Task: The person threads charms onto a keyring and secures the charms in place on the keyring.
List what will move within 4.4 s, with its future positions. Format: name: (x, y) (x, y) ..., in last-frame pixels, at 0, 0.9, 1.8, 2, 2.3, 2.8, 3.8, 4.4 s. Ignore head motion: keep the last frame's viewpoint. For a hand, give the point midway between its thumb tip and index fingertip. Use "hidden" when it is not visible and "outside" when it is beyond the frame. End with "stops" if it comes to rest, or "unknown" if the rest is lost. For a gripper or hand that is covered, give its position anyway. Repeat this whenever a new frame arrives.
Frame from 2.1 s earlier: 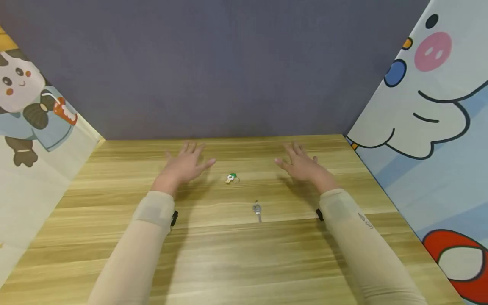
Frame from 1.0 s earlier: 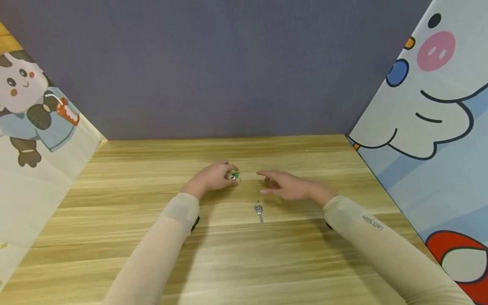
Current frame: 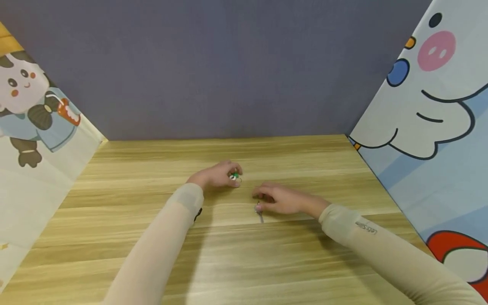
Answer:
green and white charm with keyring: (235, 177) (234, 176) (232, 176) (225, 182) (230, 177) (232, 171) (225, 166) (232, 172)
small silver key: (260, 212) (260, 212) (259, 205) (260, 193) (268, 185) (269, 172) (266, 166) (269, 164)
left hand: (243, 180) (241, 180) (239, 183) (237, 181) (237, 173) (235, 161) (230, 157) (242, 161)
right hand: (256, 203) (258, 209) (262, 200) (265, 192) (267, 185) (272, 167) (269, 163) (267, 157)

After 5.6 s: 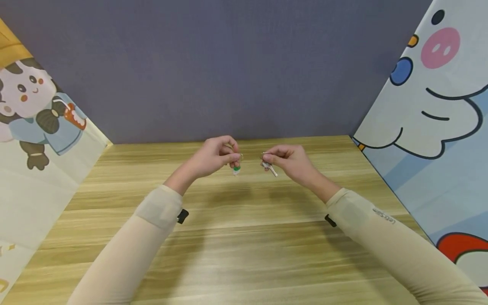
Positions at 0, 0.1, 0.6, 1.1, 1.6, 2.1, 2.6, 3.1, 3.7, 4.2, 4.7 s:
green and white charm with keyring: (236, 169) (234, 170) (240, 173) (244, 172) (246, 172) (246, 172) (247, 171) (247, 174) (247, 177) (241, 176) (238, 178)
small silver key: (269, 167) (270, 166) (261, 158) hidden hidden hidden hidden hidden hidden hidden hidden
left hand: (240, 155) (241, 155) (242, 156) (245, 156) (247, 156) (248, 158) (251, 161) (252, 159) (253, 165) stops
right hand: (265, 158) (264, 156) (260, 157) (252, 164) (252, 160) (252, 160) (253, 161) (254, 162) (249, 164) (254, 165) (256, 165)

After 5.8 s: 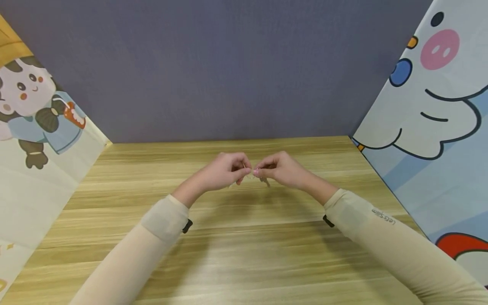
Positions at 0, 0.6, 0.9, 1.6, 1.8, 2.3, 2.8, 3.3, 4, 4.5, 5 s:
small silver key: (265, 180) (269, 182) (266, 182) (263, 177) (263, 177) (261, 172) (262, 170) (266, 178) (272, 189) (267, 183) (264, 177)
left hand: (253, 173) (255, 179) (253, 179) (254, 173) (254, 172) (251, 165) (253, 162) (257, 172) (258, 189) (257, 180) (255, 170)
right hand: (255, 174) (256, 179) (256, 179) (256, 169) (256, 168) (255, 162) (257, 161) (257, 171) (261, 188) (260, 179) (258, 168)

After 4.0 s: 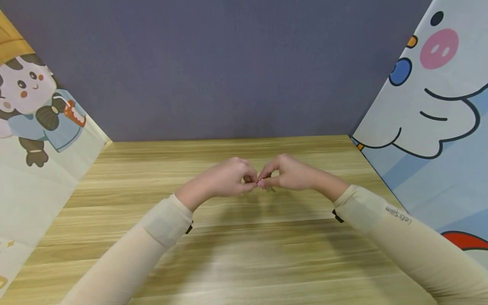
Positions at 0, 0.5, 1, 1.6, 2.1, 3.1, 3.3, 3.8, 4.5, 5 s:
small silver key: (271, 187) (267, 182) (264, 175) (262, 171) (261, 169) (258, 170) (258, 170) (264, 168) (264, 178) (266, 180)
left hand: (258, 187) (257, 179) (254, 169) (254, 162) (254, 159) (253, 157) (252, 156) (258, 160) (256, 162) (256, 170)
right hand: (260, 187) (259, 178) (257, 167) (258, 160) (259, 157) (257, 158) (258, 159) (263, 156) (260, 169) (260, 173)

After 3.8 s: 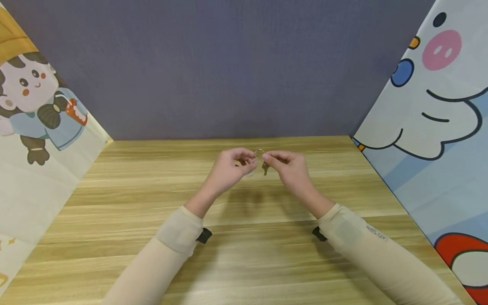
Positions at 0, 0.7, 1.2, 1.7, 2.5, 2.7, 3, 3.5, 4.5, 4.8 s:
green and white charm with keyring: (249, 172) (248, 171) hidden hidden hidden hidden hidden hidden (238, 172) (239, 172)
small silver key: (265, 168) (265, 178) (267, 180) (262, 178) (259, 180) (258, 180) (262, 181) (267, 174) (274, 176) (275, 174)
left hand: (259, 160) (257, 162) (258, 170) (256, 164) (254, 161) (254, 160) (255, 162) (253, 167) (247, 177) (247, 174)
right hand: (264, 156) (261, 169) (261, 173) (261, 169) (258, 171) (257, 171) (258, 172) (258, 176) (267, 179) (269, 176)

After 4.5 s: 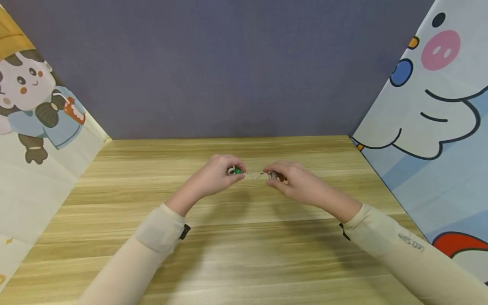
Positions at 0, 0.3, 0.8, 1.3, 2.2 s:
green and white charm with keyring: (237, 171) (239, 171) (241, 170) (240, 172) (239, 204)
small silver key: (274, 175) (274, 174) (278, 171) (276, 175) (269, 201)
left hand: (247, 176) (247, 174) (245, 171) (241, 177) (241, 210)
right hand: (266, 178) (269, 175) (273, 172) (273, 177) (265, 205)

